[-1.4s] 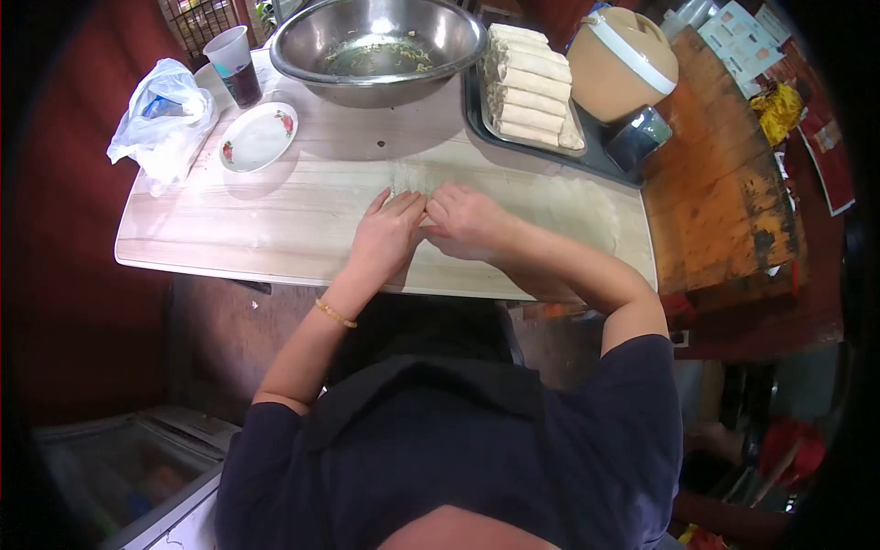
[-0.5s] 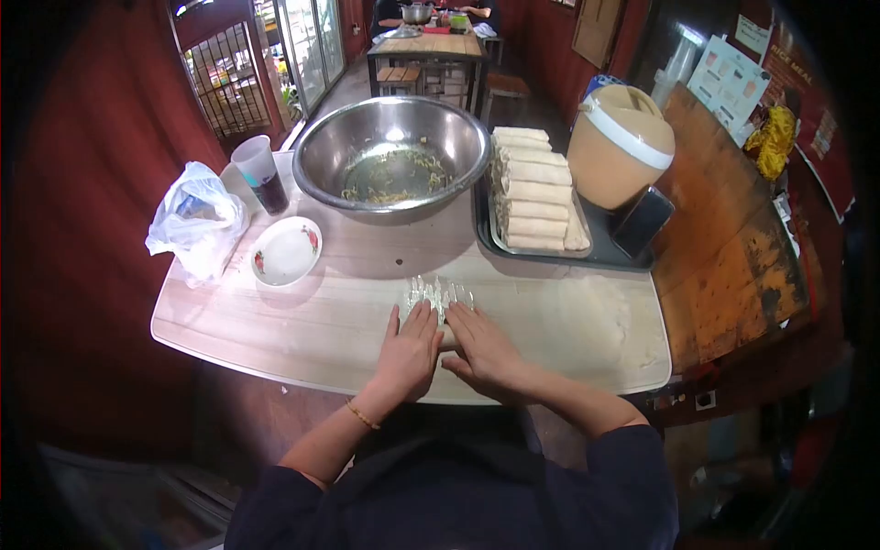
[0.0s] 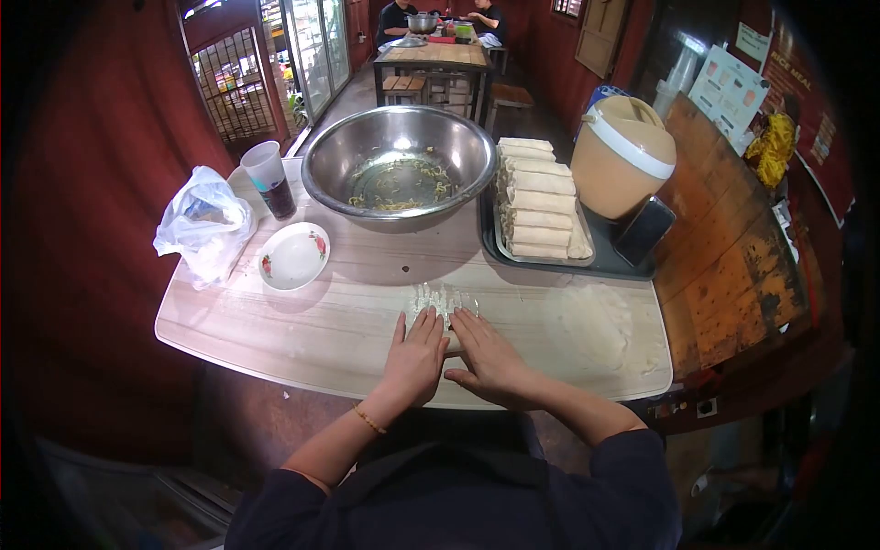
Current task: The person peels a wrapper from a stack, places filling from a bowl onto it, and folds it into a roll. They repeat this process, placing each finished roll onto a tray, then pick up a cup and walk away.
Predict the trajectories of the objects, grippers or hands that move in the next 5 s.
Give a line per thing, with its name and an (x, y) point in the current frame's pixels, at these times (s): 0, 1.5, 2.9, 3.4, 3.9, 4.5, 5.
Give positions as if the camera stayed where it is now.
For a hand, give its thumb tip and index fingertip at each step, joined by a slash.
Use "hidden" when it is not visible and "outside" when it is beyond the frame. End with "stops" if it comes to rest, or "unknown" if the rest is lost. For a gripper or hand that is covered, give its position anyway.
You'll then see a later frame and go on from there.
left hand: (444, 338)/(439, 314) (439, 341)/(435, 318) (456, 335)/(454, 330) (454, 330)/(452, 328) (455, 337)/(451, 337) stops

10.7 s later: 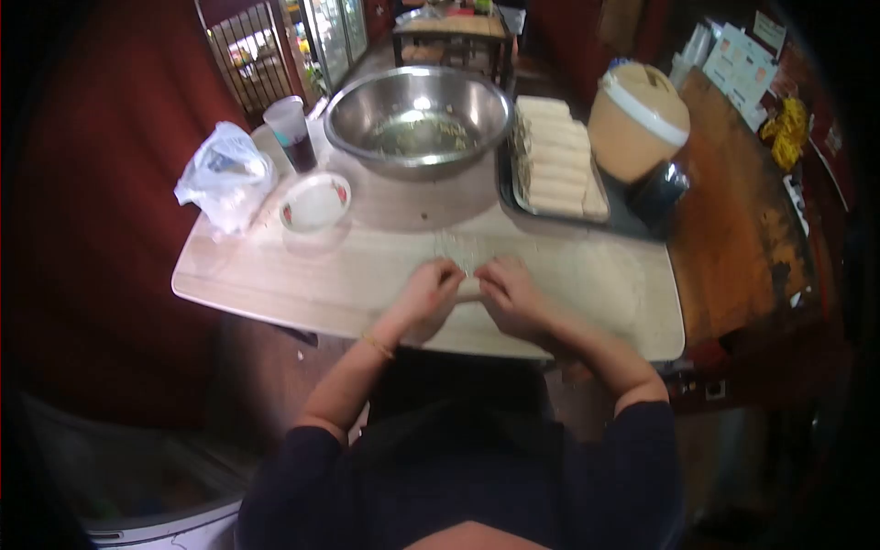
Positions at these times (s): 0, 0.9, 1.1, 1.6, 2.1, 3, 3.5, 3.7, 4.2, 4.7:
filled spring roll: (467, 287) (442, 261) (446, 252) (544, 107) (549, 114) (552, 121) stops
thin round wrapper: hidden hidden hidden hidden hidden hidden (630, 291) (630, 293) (640, 289) (681, 253)
left hand: (462, 275)/(458, 276) (438, 255)/(440, 222) (444, 218)/(440, 194) (454, 203)/(455, 173) (457, 205)/(455, 173) (473, 225)/(478, 203) (569, 291)/(579, 281) (572, 289)/(579, 281) (530, 262)/(538, 254) (528, 264)/(536, 256)
right hand: (486, 283)/(482, 277) (465, 279)/(463, 265) (460, 260)/(456, 245) (551, 102)/(543, 99) (556, 115)/(544, 104) (597, 289)/(602, 287) (661, 274)/(673, 270) (663, 284)/(675, 281) (668, 269)/(673, 269) (707, 215)/(711, 213)

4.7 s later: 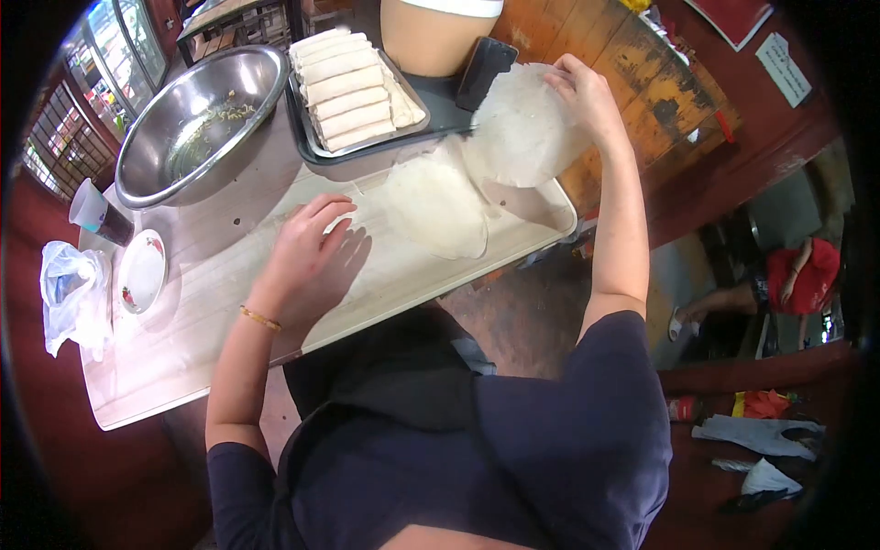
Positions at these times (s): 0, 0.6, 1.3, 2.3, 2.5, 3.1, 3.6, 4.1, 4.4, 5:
thin round wrapper: (525, 126) (414, 146) (273, 285) (278, 264) (278, 264) (278, 264) hidden hidden hidden hidden
thin round wrapper: (433, 203) (433, 203) (433, 203) (431, 206) (421, 207) (409, 234) (315, 259) (303, 275) (306, 281) (312, 281)
left hand: (346, 220)/(350, 207) (353, 188)/(346, 148) (232, 264)/(233, 253) (304, 231)/(307, 218) (358, 243)/(359, 232) (353, 231)/(360, 203) (251, 232)/(254, 235) (227, 290)/(229, 277) (246, 304)/(237, 282) (257, 297)/(249, 269)
right hand: (546, 73)/(553, 69) (442, 44)/(447, 44) (312, 217)/(318, 208) (459, 186)/(470, 173) (433, 217)/(448, 193) (439, 170)/(434, 171) (346, 216)/(337, 201) (321, 228)/(321, 225) (330, 244)/(329, 232) (324, 218)/(326, 193)

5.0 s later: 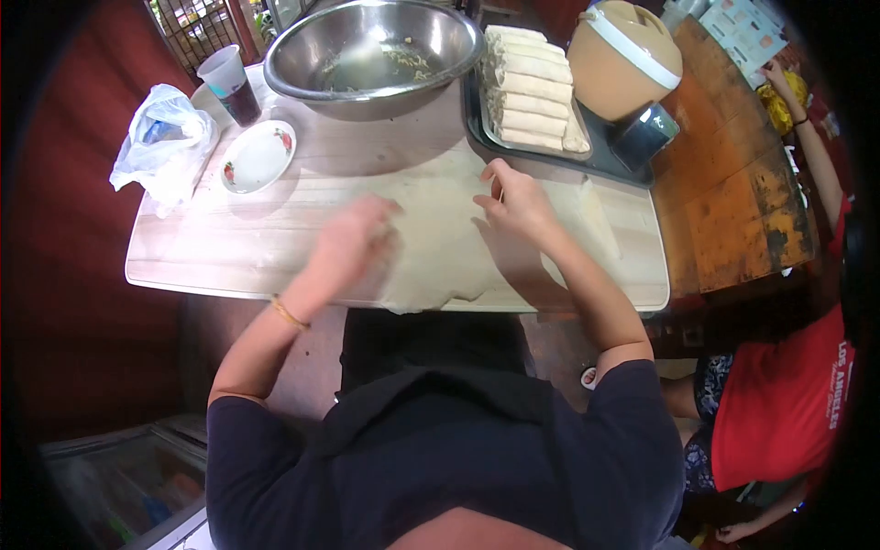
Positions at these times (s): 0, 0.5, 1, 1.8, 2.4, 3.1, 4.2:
handful of shredded vegetable filling: hidden hidden (372, 98) (388, 94) (376, 87) (372, 72) (408, 215)
left hand: (385, 236)/(393, 207) (419, 154)/(413, 154) (396, 148)/(381, 157) (374, 136)/(365, 149) (376, 139)/(368, 146) (377, 139)/(369, 149) (408, 235)/(399, 170)
right hand: (478, 195)/(489, 175) (405, 57)/(413, 52) (353, 77)/(354, 79) (381, 108)/(372, 99) (381, 93)/(368, 87) (378, 74)/(369, 65) (422, 222)/(399, 198)

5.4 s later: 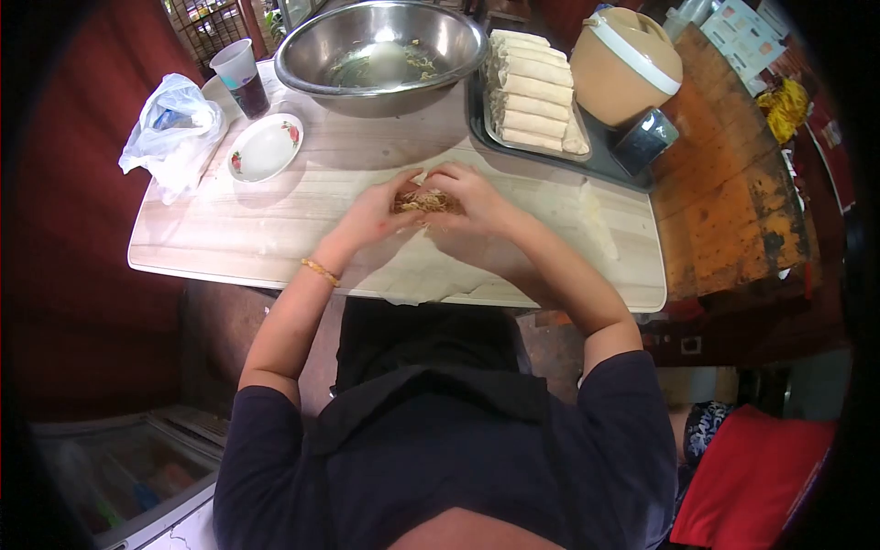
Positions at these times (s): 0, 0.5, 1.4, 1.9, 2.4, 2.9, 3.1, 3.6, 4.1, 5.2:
left hand: (422, 214)/(421, 167) (416, 227)/(413, 169) (435, 223)/(433, 168) (420, 226)/(413, 167) (408, 213)/(400, 167) (362, 184)/(349, 180) (362, 170)/(353, 171) (376, 190)/(362, 195) (377, 189)/(362, 179) (394, 200)/(394, 204)
right hand: (431, 213)/(425, 195) (432, 224)/(420, 191) (451, 216)/(443, 184) (438, 223)/(428, 179) (445, 208)/(437, 176) (465, 176)/(478, 175) (460, 170)/(472, 164) (463, 179)/(477, 173) (451, 168)/(465, 165) (448, 191)/(448, 195)

